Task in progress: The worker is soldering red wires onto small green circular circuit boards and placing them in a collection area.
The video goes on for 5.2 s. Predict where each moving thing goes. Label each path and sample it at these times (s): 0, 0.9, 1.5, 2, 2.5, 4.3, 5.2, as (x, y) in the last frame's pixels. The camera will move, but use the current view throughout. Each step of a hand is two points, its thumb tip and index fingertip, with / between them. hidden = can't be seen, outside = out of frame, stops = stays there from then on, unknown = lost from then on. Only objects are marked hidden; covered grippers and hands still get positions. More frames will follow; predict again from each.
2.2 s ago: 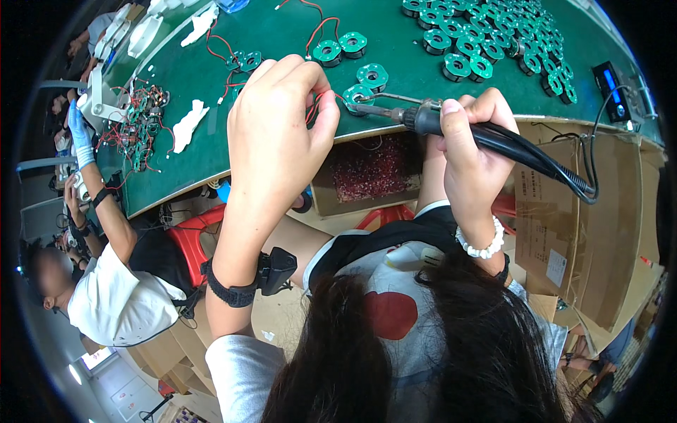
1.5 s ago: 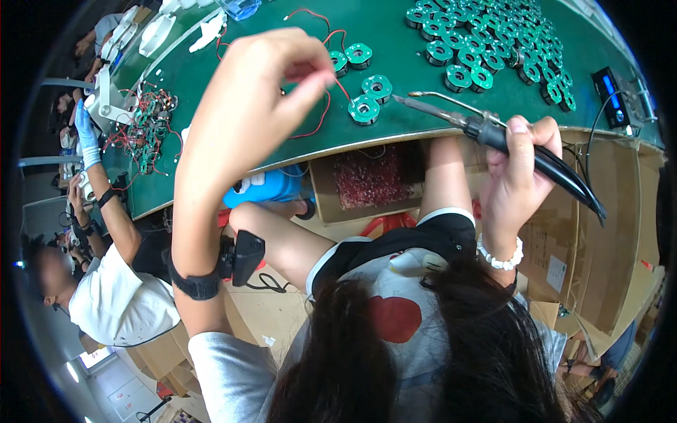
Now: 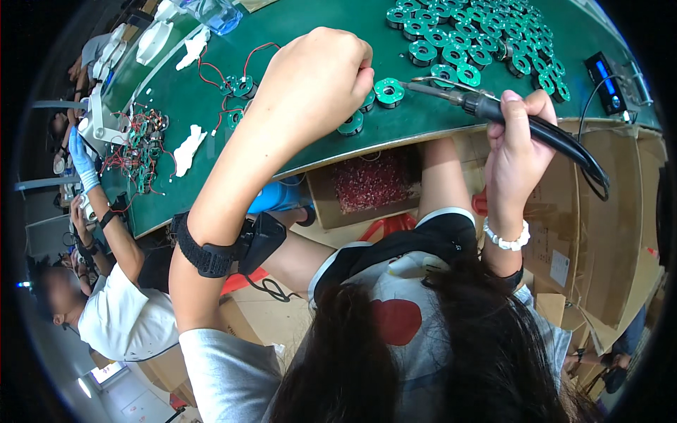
black soldering iron: (501, 112) (474, 114) (474, 115) (474, 116) (473, 115) (470, 118) (507, 126)
left hand: (360, 68)/(352, 66) (361, 70)/(351, 71) (360, 69)/(351, 66) (362, 69)/(352, 66) (364, 68)/(354, 66) (360, 78)/(346, 73) (362, 90)/(343, 87)
right hand: (506, 91)/(519, 118) (476, 91)/(494, 122) (476, 93)/(493, 123) (477, 94)/(494, 125) (477, 94)/(495, 125) (474, 96)/(489, 126) (517, 108)/(529, 136)

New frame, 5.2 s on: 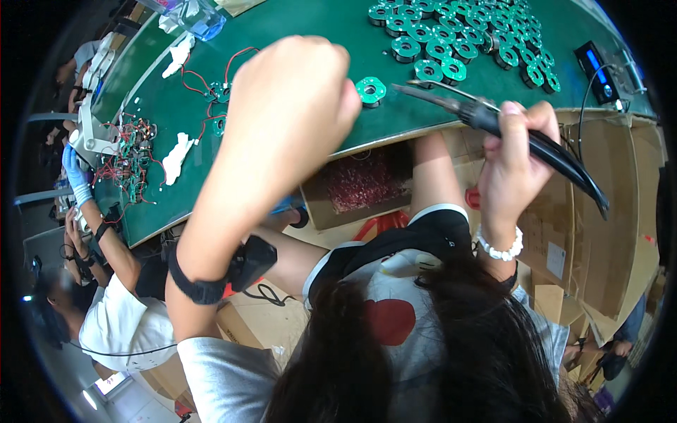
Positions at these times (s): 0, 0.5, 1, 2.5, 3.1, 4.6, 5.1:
black soldering iron: (495, 121) (524, 136) (501, 107) (449, 85) (448, 82) (536, 149) (528, 152)
round green circuit board: hidden (289, 78) (314, 64) (369, 69) stops
round green circuit board: (221, 125) (221, 125) (221, 125) (221, 125) (221, 125) (221, 125) (250, 99)
red and black wire: (241, 52) (241, 52) hidden (352, 59) (351, 62) hidden hidden
red and black wire: hidden (206, 115) (206, 115) (206, 115) (206, 115) (206, 115) (235, 88)
left hand: (344, 90)/(325, 88) (352, 156)/(347, 133) (302, 48)/(288, 53) (340, 39)/(322, 46) (335, 50)/(327, 45) (366, 215)/(356, 191) (205, 127)/(203, 125)
right hand: (505, 101)/(518, 130) (542, 118)/(547, 147) (516, 91)/(527, 116) (451, 66)/(467, 91) (450, 63)/(466, 88) (557, 133)/(557, 158) (546, 135)/(548, 162)

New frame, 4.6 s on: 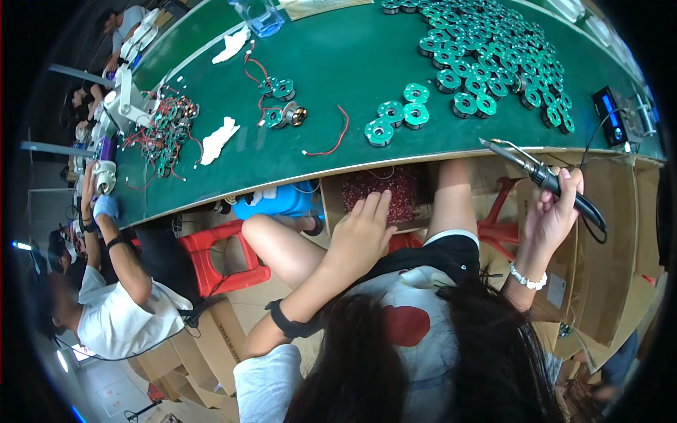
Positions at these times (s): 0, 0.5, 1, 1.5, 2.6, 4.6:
black soldering iron: (548, 180) (541, 182) (538, 157) (481, 107) (443, 93) (438, 97)
round green circuit board: (274, 118) (308, 100) (348, 82) (383, 83) (374, 91) (374, 91)
red and black wire: (261, 104) (295, 86) (336, 69) (368, 77) (365, 79) hidden
left hand: (392, 224)/(386, 202) (258, 116)/(256, 114) (323, 63)/(314, 64) (359, 72)/(354, 67) (353, 72)/(352, 68) unknown
right hand: (567, 167)/(565, 189) (558, 167)/(558, 191) (556, 144)/(558, 167) (492, 88)/(503, 109) (445, 73)/(459, 96) (441, 78)/(454, 100)

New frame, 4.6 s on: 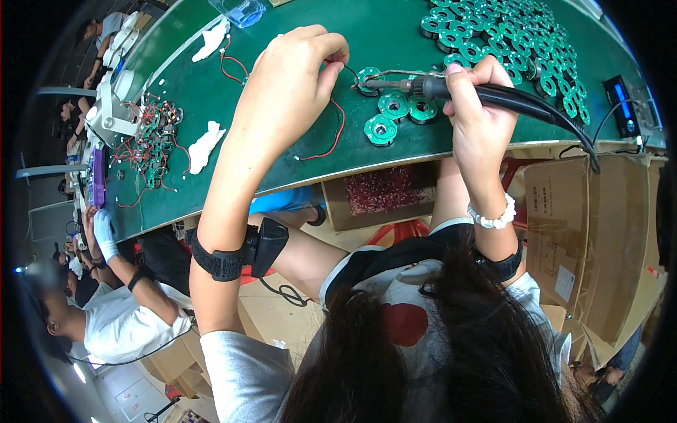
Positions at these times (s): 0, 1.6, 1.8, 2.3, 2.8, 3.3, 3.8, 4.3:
black soldering iron: (447, 88) (580, 194) (575, 190) (567, 183) (536, 156) (533, 156) (551, 168) (547, 167)
round green circuit board: hidden (281, 114) (281, 114) (281, 114) (318, 127) (348, 113) (357, 108) (352, 109)
red and black wire: hidden (250, 107) (250, 107) (269, 107) (296, 108) (336, 77) (320, 63) (300, 94)
right hand: (451, 65)/(467, 92) (597, 184)/(593, 203) (593, 179)/(590, 194) (587, 176)/(584, 187) (555, 137)/(557, 161) (547, 135)/(554, 163) (574, 156)/(572, 180) (570, 154)/(566, 175)

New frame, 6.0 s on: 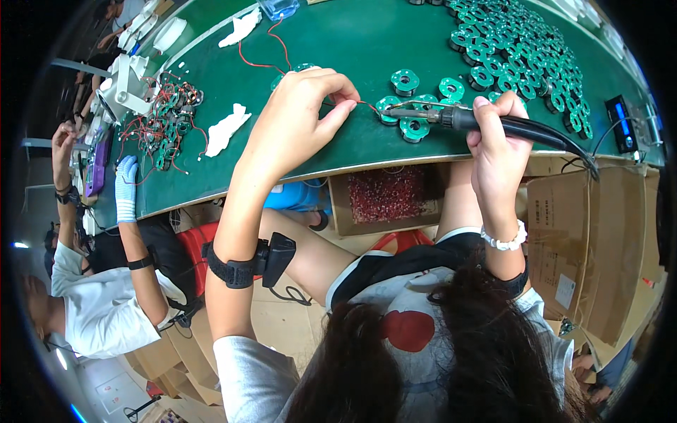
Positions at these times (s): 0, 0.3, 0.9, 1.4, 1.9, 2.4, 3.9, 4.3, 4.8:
black soldering iron: (467, 119) (465, 121) (469, 127) (462, 124) (461, 127) (462, 128) (548, 168) (542, 161) (484, 101)
round green circuit board: (307, 69) (307, 69) (307, 69) (307, 69) (307, 69) (307, 69) (307, 69) (331, 66) (384, 80)
round green circuit board: (278, 82) hidden hidden hidden hidden hidden hidden (321, 81) (366, 85)
red and black wire: (281, 42) (281, 42) (281, 42) (281, 42) (281, 42) (281, 42) hidden hidden (368, 74)
left hand: (348, 103)/(345, 99) (348, 101)/(346, 96) (349, 102)/(346, 99) (348, 105)/(344, 103) (346, 105)/(345, 102) (347, 108)/(345, 102) (307, 56)/(303, 46) (312, 63)/(308, 60) (355, 71)/(356, 67)
right hand: (479, 98)/(489, 122) (478, 100)/(488, 123) (480, 105)/(491, 132) (474, 104)/(485, 128) (473, 106)/(485, 131) (474, 108)/(486, 132) (566, 154)/(568, 177) (557, 146)/(560, 169) (497, 82)/(509, 106)

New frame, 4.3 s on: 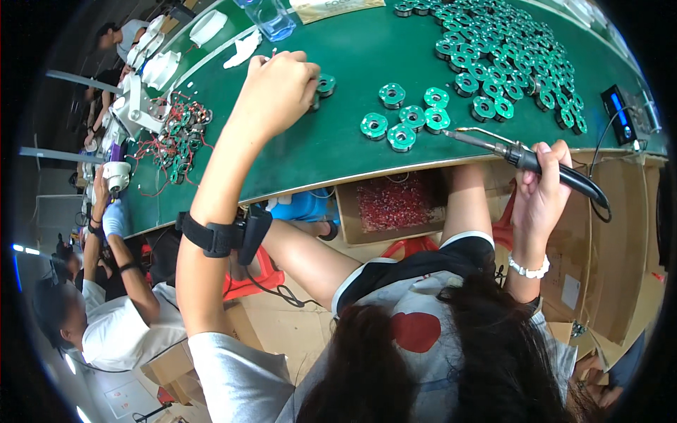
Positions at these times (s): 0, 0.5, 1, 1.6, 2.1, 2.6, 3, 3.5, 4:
black soldering iron: (529, 160) (463, 106) (432, 91) (424, 93) (423, 95) stops
round green circuit board: (325, 85) (370, 95) stops
round green circuit board: (314, 100) (349, 103) (342, 102) stops
left hand: (307, 83)/(304, 80) (344, 89)/(345, 85) (338, 82)/(341, 76) (336, 83)/(337, 78) (335, 84)/(337, 79) (330, 86)/(334, 79) (328, 89)/(333, 83) (320, 100)/(335, 91) unknown
right hand: (543, 143)/(548, 166) (474, 86)/(488, 109) (439, 72)/(456, 93) (430, 71)/(445, 95) (430, 73)/(445, 96) (431, 76)/(446, 98) (434, 79)/(450, 100) stops

